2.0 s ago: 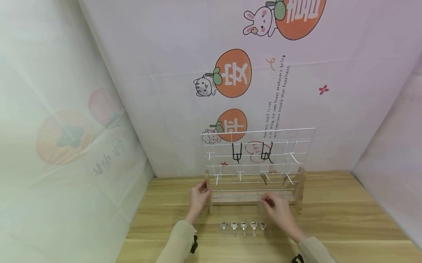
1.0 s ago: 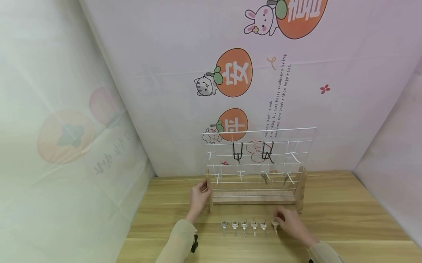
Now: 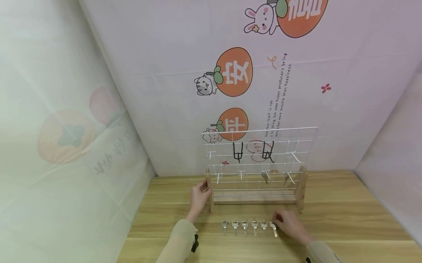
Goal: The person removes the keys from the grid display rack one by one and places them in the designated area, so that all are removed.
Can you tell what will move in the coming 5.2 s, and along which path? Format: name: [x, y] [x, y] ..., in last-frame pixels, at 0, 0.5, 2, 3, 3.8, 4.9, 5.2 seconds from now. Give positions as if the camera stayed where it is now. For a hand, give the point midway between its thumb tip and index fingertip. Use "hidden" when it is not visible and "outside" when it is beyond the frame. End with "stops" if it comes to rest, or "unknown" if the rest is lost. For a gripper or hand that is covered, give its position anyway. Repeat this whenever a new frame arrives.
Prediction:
silver key: [265, 177] [265, 177] [265, 177] [265, 177] [266, 178] [267, 183] [268, 185]
right hand: [278, 221] [278, 222] [276, 188] [272, 176] [272, 177] [274, 179] [275, 181]

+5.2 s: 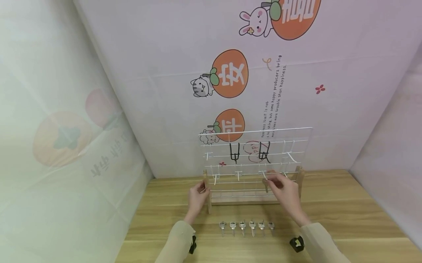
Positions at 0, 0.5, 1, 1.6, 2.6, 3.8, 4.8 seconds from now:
silver key: [265, 185] [267, 190] [271, 201] [278, 214] [281, 225] stops
right hand: [272, 180] [274, 186] [277, 196] [283, 209] [286, 218] [286, 220] [288, 223]

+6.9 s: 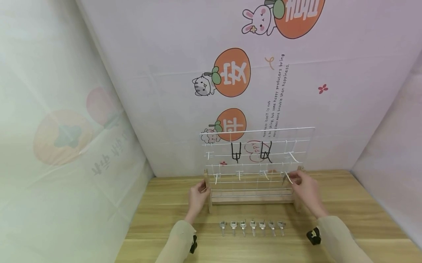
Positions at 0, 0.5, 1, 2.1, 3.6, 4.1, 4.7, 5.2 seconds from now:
silver key: [285, 178] [285, 178] [286, 179] [290, 182] [296, 195] [298, 210] [295, 222] [293, 226]
right hand: [294, 179] [293, 177] [293, 178] [295, 181] [302, 193] [302, 206] [299, 217] [296, 220]

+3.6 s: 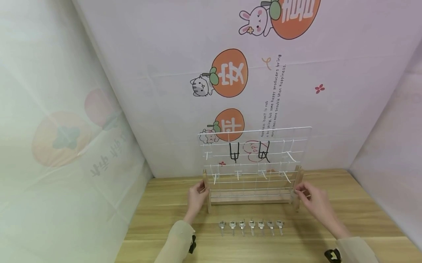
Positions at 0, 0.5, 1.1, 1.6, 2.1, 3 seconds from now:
silver key: [294, 194] [296, 209] [293, 221] [291, 225] stops
right hand: [300, 192] [300, 205] [297, 215] [294, 219] [292, 220] [291, 220]

